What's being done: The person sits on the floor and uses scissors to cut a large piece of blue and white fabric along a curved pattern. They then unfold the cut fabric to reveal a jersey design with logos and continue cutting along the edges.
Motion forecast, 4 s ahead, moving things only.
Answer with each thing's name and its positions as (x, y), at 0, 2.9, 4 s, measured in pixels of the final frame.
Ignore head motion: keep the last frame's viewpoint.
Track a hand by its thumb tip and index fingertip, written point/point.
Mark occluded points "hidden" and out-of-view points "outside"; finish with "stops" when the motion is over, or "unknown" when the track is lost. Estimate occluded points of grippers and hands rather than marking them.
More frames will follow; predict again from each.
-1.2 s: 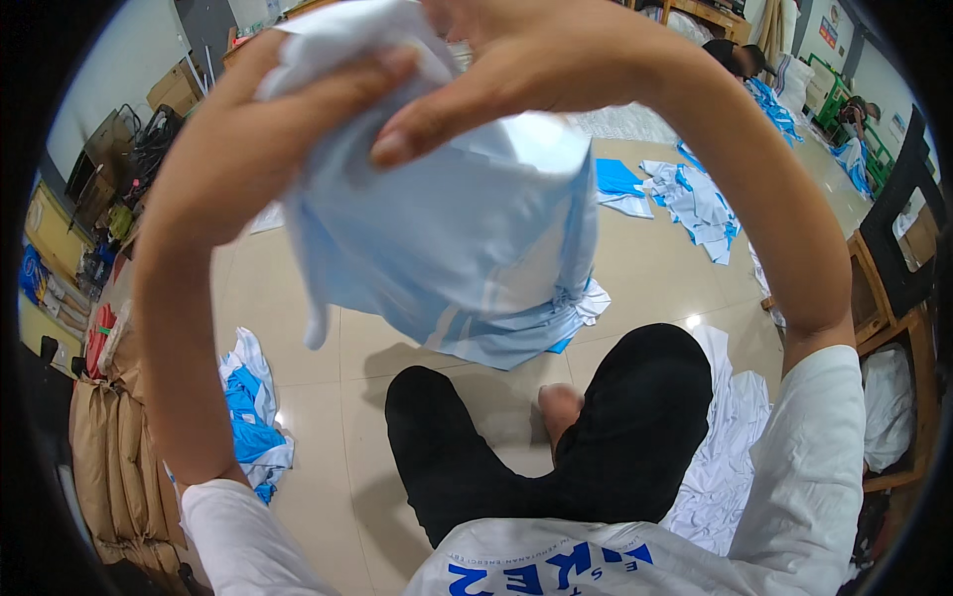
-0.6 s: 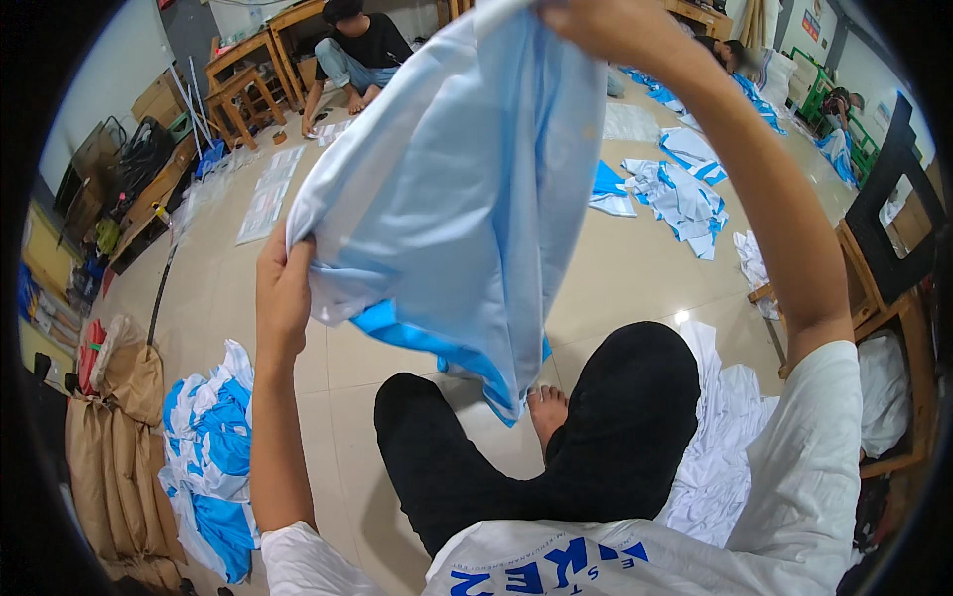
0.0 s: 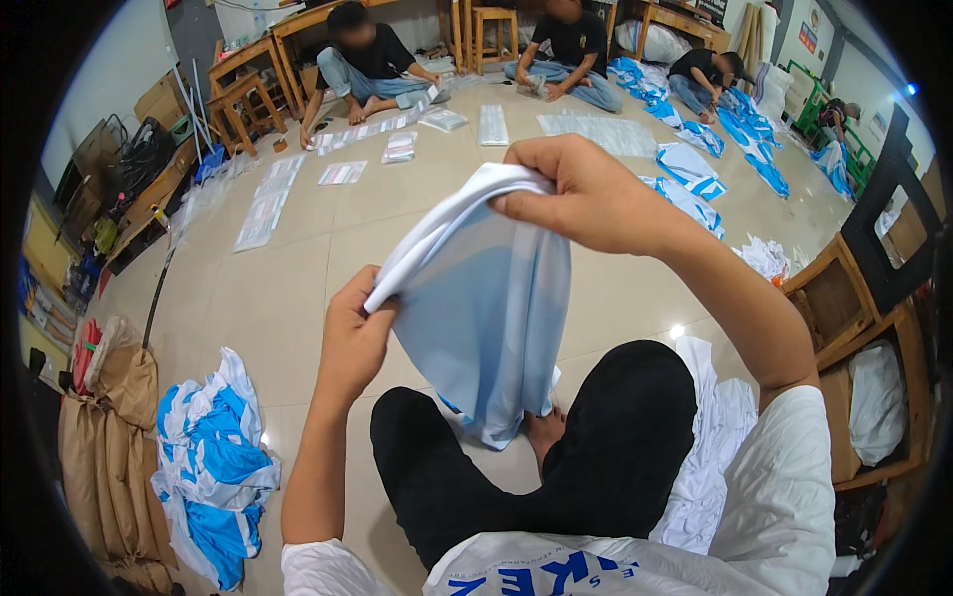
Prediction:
blue and white jersey fabric: (479, 298) (378, 103) (431, 292)
right hand: (498, 206)/(510, 202) (825, 89)/(815, 98) (609, 354)/(599, 343)

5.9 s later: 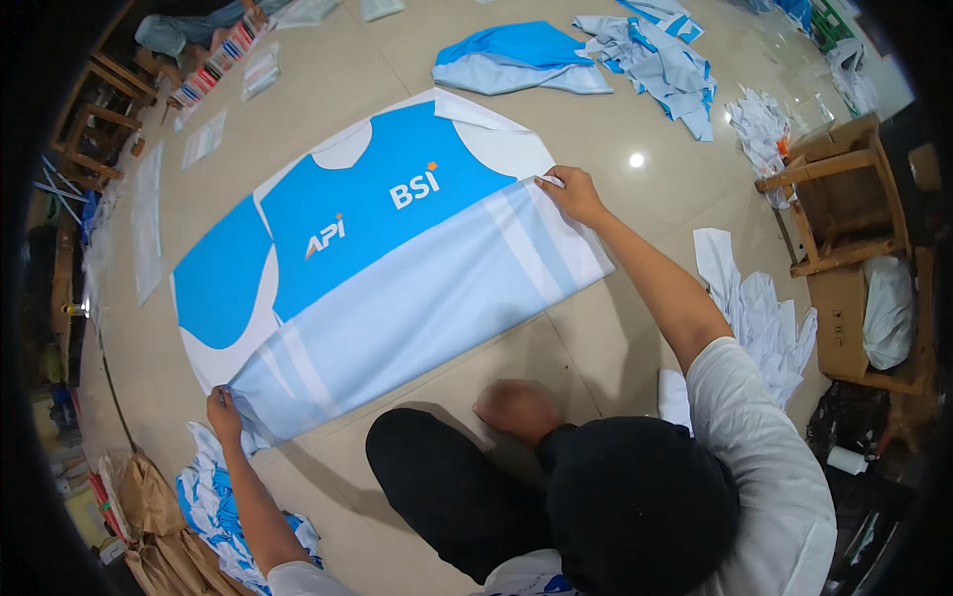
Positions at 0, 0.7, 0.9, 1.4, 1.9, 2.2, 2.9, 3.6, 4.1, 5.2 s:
blue and white jersey fabric: (390, 256) (388, 256) (385, 259) (386, 259) (387, 261) (387, 261) (388, 264) (390, 261) (377, 260) (367, 271)
left hand: (223, 388)/(222, 386) (239, 359)/(222, 351) (312, 390)/(297, 374) (343, 404)/(339, 398) (343, 404)/(340, 400) (345, 405)/(342, 401) (505, 258)/(491, 219) (527, 269)/(516, 230) (513, 265)/(497, 225) (270, 318)/(266, 314)
right hand: (538, 180)/(543, 182) (539, 176)/(557, 171) (553, 203)/(575, 184) (571, 216)/(583, 194) (574, 218)/(587, 200) (576, 218)/(588, 201) (583, 228)/(593, 218) (505, 237)/(506, 202) (523, 227)/(532, 188) unknown

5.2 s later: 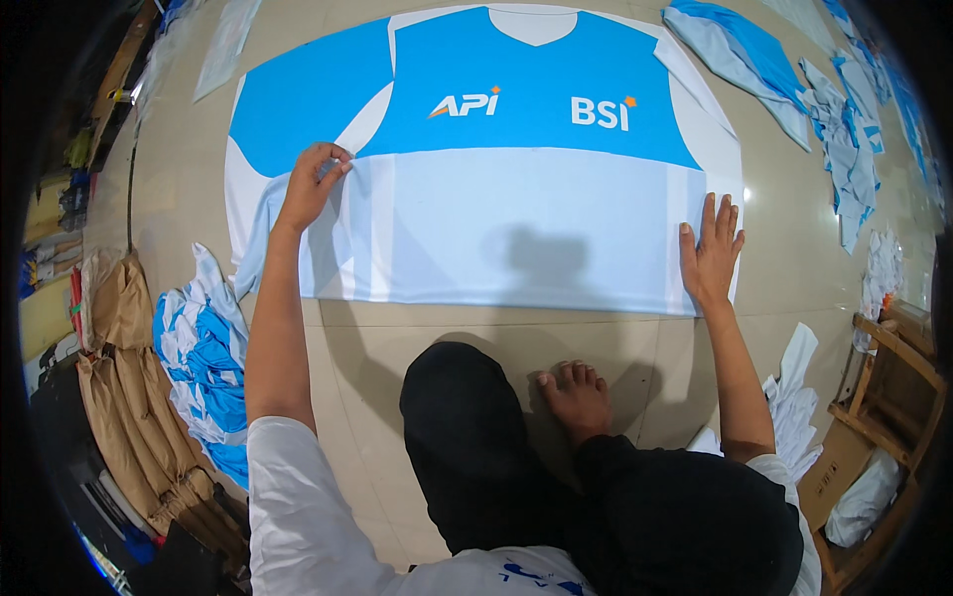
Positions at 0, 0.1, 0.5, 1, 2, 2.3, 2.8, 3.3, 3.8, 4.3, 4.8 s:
left hand: (349, 166)/(346, 159) (346, 161)/(342, 154) (342, 162)/(339, 152) (341, 156)/(339, 152) (375, 187)/(353, 156) (334, 195)/(318, 169) (336, 201)/(317, 173) (332, 199)/(313, 172) (326, 199)/(309, 174) (323, 199)/(307, 173) (366, 229)/(340, 198)

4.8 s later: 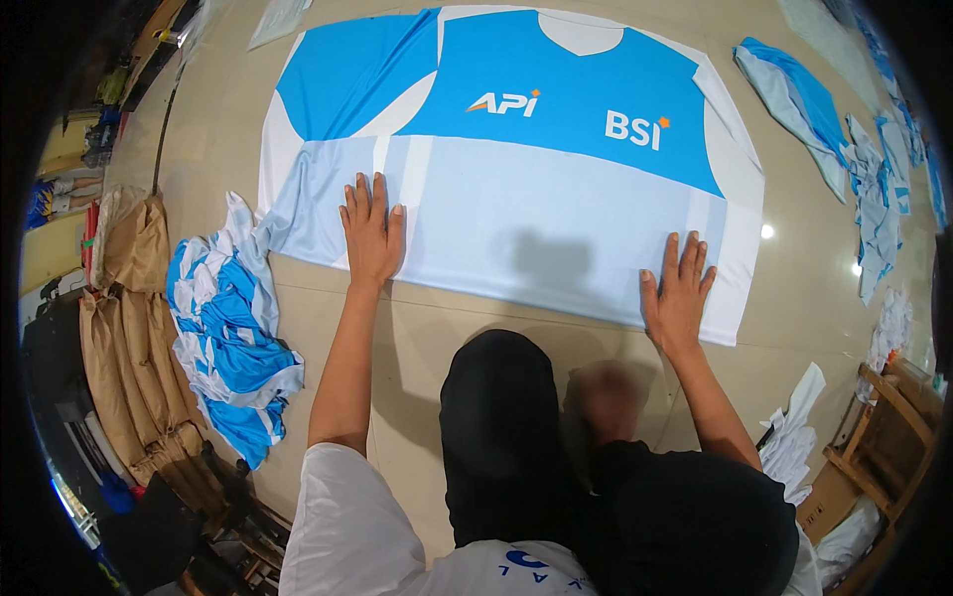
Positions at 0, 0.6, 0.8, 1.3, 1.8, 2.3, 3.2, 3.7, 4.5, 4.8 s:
blue and white jersey fabric: (512, 161) (511, 161) (511, 162) (548, 178) (573, 181) (579, 179) (589, 182) (585, 178) (578, 171) (578, 170)
black scissors: hidden hidden hidden (755, 455) (755, 455) (755, 455) (757, 455) (734, 449) (723, 456) (720, 455)

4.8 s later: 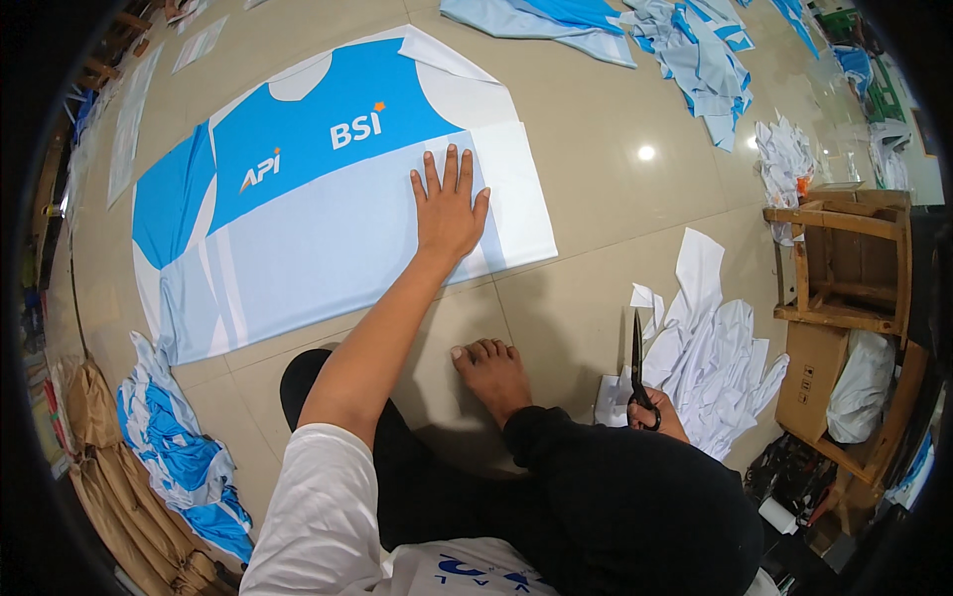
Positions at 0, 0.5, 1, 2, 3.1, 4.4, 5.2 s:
blue and white jersey fabric: (331, 191) (329, 193) (329, 189) (339, 188) (339, 216) hidden hidden
black scissors: (637, 372) (561, 346) (557, 343) (554, 358) (525, 322) (523, 316) (524, 314)
left hand: (484, 192)/(464, 153) (494, 179)/(484, 140) (480, 127)/(465, 99) (434, 171)/(416, 136) (438, 200)/(411, 165) unknown
right hand: (613, 405)/(620, 413) (554, 375)/(569, 387) (539, 371)/(545, 377) (549, 383)/(560, 391) (515, 352)/(534, 367) (514, 340)/(525, 359) (514, 339)/(526, 358)

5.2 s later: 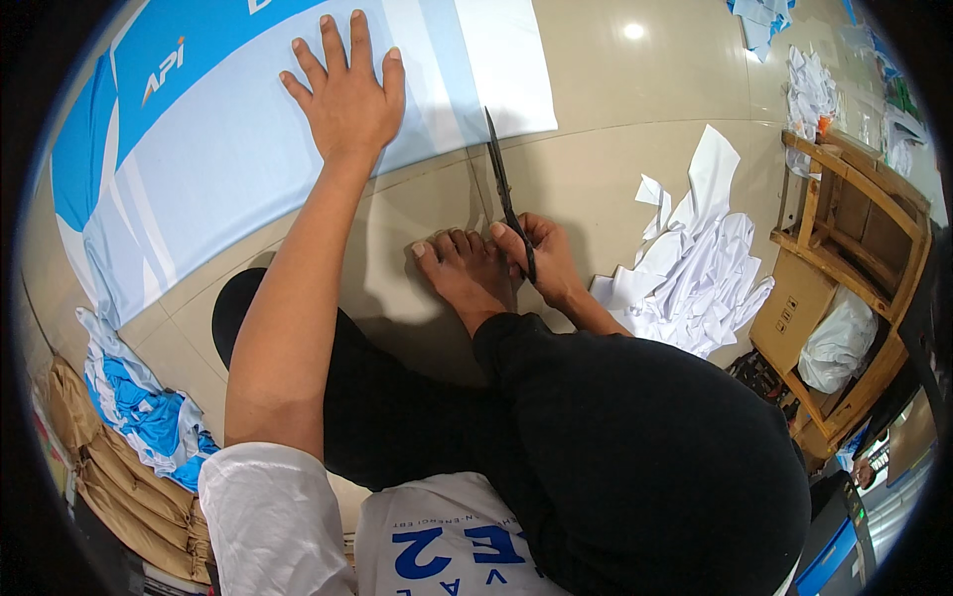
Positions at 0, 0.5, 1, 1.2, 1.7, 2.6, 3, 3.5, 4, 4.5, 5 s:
black scissors: (503, 192) (504, 192) (503, 187) (501, 176) (500, 171) (491, 145) (490, 149) (486, 130) (485, 129) (481, 111) (477, 92)
right hand: (494, 228)/(507, 249) (494, 230)/(511, 252) (495, 225)/(511, 248) (492, 215)/(507, 238) (490, 206)/(505, 230) (482, 181)/(501, 210) (481, 187)/(501, 214) (475, 164)/(494, 192) (476, 164)/(494, 194) (467, 142)/(487, 174) (463, 122)/(487, 158)

